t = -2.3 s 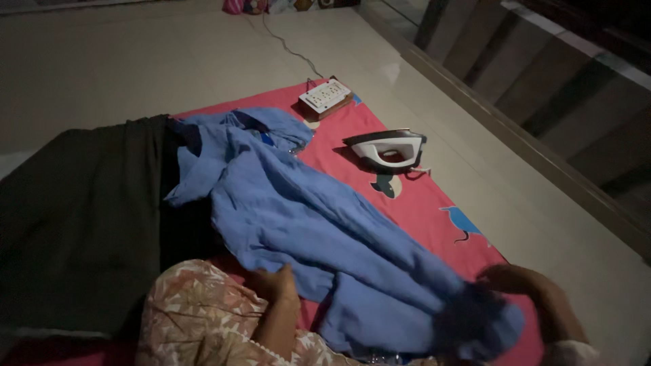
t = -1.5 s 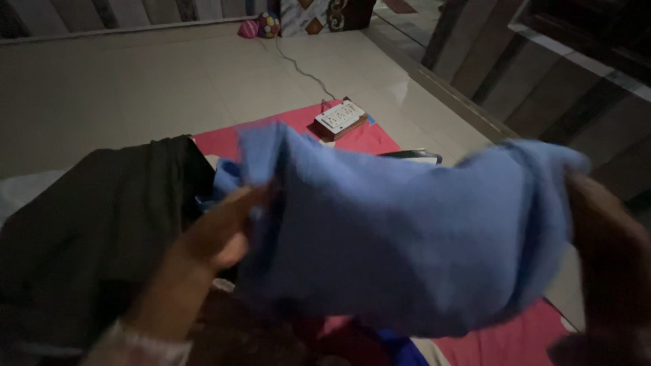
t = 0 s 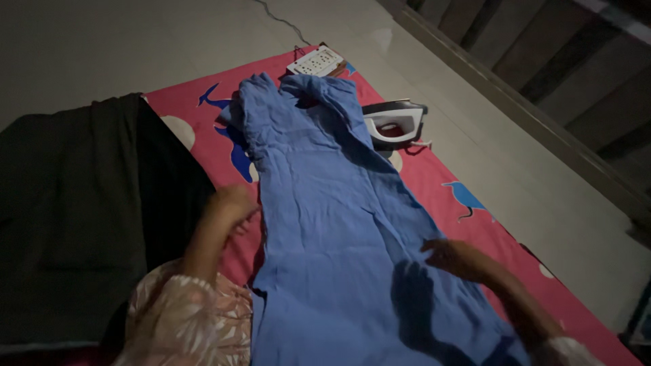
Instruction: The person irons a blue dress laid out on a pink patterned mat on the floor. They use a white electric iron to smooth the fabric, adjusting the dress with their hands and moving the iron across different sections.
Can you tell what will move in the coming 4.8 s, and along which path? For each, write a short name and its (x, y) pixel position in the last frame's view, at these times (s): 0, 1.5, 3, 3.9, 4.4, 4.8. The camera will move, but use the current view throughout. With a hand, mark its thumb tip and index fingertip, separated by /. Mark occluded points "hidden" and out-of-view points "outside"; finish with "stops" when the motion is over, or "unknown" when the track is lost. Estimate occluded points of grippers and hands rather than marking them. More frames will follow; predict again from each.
blue dress: (336, 219) (326, 191) (324, 201) (336, 213) (336, 218) (332, 223)
white electric iron: (394, 122) (334, 216) (396, 190) (426, 215) (413, 223) (422, 225)
left hand: (261, 209)/(250, 221) (275, 202)/(267, 191) (274, 207)/(267, 208) (282, 245)/(268, 244) (275, 249)/(263, 241) (269, 249)/(260, 239)
right hand: (431, 262)/(427, 251) (349, 234)/(373, 228) (393, 191)/(415, 201) (421, 209)/(443, 223) (413, 221)/(441, 227) (418, 223)/(431, 221)

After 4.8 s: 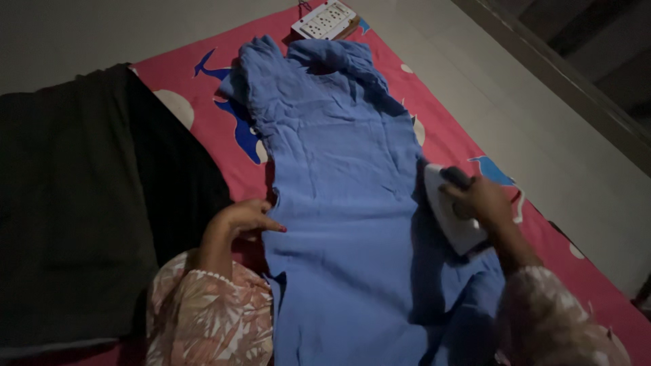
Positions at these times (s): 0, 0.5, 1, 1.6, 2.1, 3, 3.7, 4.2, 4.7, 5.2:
blue dress: (351, 203) (356, 185) (370, 200) (359, 205) (353, 201) (357, 172) (350, 178) (364, 171) (353, 175) (352, 176)
white electric iron: (457, 208) (366, 243) (325, 192) (456, 218) (455, 200) (297, 162) (320, 225) (306, 171) (305, 217) (336, 214)
left hand: (284, 231)/(273, 220) (282, 233)/(272, 220) (275, 227)/(272, 219) (297, 242)/(301, 211) (300, 226)/(295, 204) (253, 233)/(257, 234) (246, 239)/(250, 244) (257, 238)/(263, 244) (251, 234)/(252, 238) (254, 236)/(253, 242)
right hand: (444, 197)/(456, 194) (348, 237)/(372, 225) (309, 176)/(332, 167) (442, 192)/(471, 201) (439, 179)/(467, 188) (276, 143)/(300, 141) (314, 235)/(325, 212) (288, 161)/(311, 153) (284, 214)/(304, 199) (317, 209)/(340, 196)

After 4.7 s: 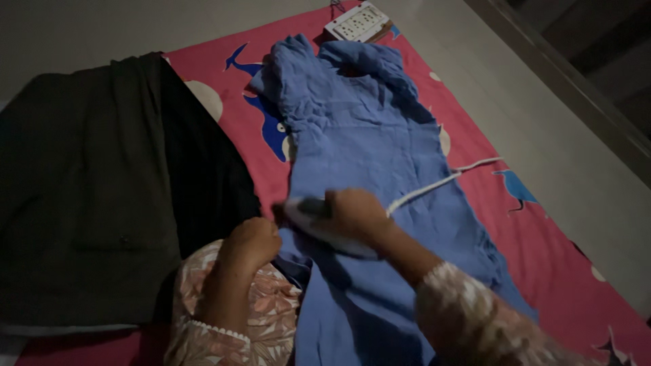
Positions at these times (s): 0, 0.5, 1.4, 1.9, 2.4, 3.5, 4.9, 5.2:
blue dress: (376, 188) (375, 189) (370, 198) (364, 192) (364, 192) (364, 192) (359, 179) (365, 179)
white electric iron: (331, 226) (361, 225) (370, 247) (446, 198) (438, 176) (480, 218) (411, 169) (368, 220)
left hand: (275, 238)/(274, 242) (277, 240)/(275, 245) (328, 177)/(331, 172) (380, 212)/(376, 183) (376, 204)/(373, 176) (356, 199)/(350, 172) (286, 125)/(284, 116) (281, 124)/(278, 121)
right hand: (311, 221)/(330, 208) (343, 219)/(365, 207) (357, 241)/(372, 229) (432, 180)/(460, 182) (427, 159)/(450, 166) (468, 196)/(489, 210) (398, 151)/(421, 156) (353, 217)/(376, 208)

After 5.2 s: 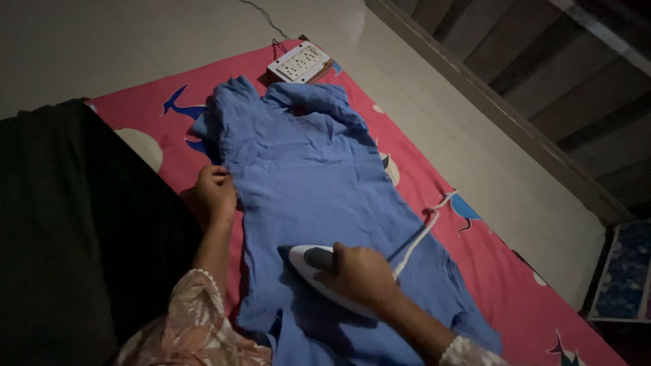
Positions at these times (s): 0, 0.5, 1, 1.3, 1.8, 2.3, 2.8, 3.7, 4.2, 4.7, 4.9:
blue dress: (325, 219) (333, 227) (330, 214) (336, 227) (320, 218) (335, 224) (331, 219) (328, 226) (333, 226) (328, 228) (331, 232)
white electric iron: (334, 277) (283, 198) (290, 263) (306, 318) (324, 190) (323, 240) (356, 270) (363, 208) (368, 236) (363, 166) (361, 184)
left hand: (229, 176)/(225, 173) (222, 185)/(219, 180) (218, 189)/(215, 183) (243, 205)/(237, 202) (265, 222)/(256, 206) (263, 217)/(254, 220) (266, 219)/(255, 221) (274, 238)/(268, 232) (277, 239)/(265, 240) (278, 243)/(254, 233) (273, 229)/(255, 215)
right hand: (318, 277)/(340, 260) (262, 182)/(286, 176) (270, 259)/(293, 246) (292, 325)/(311, 303) (306, 172)/(332, 172) (308, 230)/(331, 232) (341, 259)/(367, 249) (349, 194)/(371, 193) (352, 219)/(378, 214) (348, 145)/(373, 144) (344, 166)/(359, 155)

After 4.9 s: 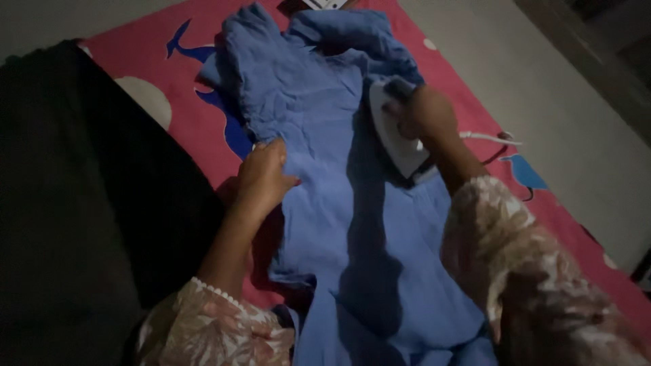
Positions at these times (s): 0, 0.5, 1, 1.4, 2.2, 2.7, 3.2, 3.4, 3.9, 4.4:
blue dress: (361, 183) (380, 175) (364, 171) (362, 175) (365, 182) stops
white electric iron: (402, 129) (410, 226) (403, 129) (395, 114) (436, 213) (433, 123) (438, 234) (456, 285) (528, 182) (516, 160)
left hand: (300, 177)/(280, 161) (315, 188)/(319, 171) (308, 190)/(322, 161) (300, 201)/(312, 157) (327, 173)/(328, 162) (363, 175)/(357, 141) (345, 181)/(342, 149) (337, 189)/(330, 155) (386, 225)/(388, 189) (383, 226)/(386, 191)
right hand: (384, 106)/(402, 94) (394, 212)/(423, 202) (388, 105)/(416, 109) (380, 91)/(400, 80) (423, 194)/(450, 193) (415, 99)/(441, 103) (416, 220)/(434, 208) (434, 274)/(451, 256) (508, 156)/(533, 159) (470, 173)/(488, 155)

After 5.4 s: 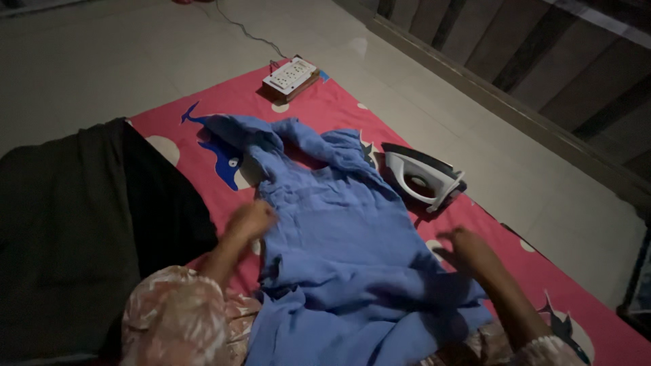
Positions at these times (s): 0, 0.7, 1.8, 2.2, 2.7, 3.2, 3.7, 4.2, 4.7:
blue dress: (346, 244) (339, 236) (340, 232) (341, 236) (329, 224) (339, 234) (340, 233) (337, 230) (343, 231)
white electric iron: (423, 177) (433, 175) (396, 187) (401, 187) (383, 195) (396, 180) (377, 225) (389, 172) (393, 218)
left hand: (275, 219)/(272, 216) (275, 200)/(264, 192) (279, 195)/(267, 191) (251, 193)/(245, 189) (244, 178)/(243, 183) (264, 194)/(256, 190) (254, 193)/(246, 188) (258, 190)/(251, 191) (258, 190)/(252, 191)
right hand: (436, 249)/(438, 236) (404, 193)/(416, 185) (383, 170)/(407, 175) (386, 170)/(411, 178) (372, 182)/(398, 186) (381, 165)/(405, 171) (367, 217)/(391, 215) (373, 158)/(399, 160) (380, 211)/(403, 208)

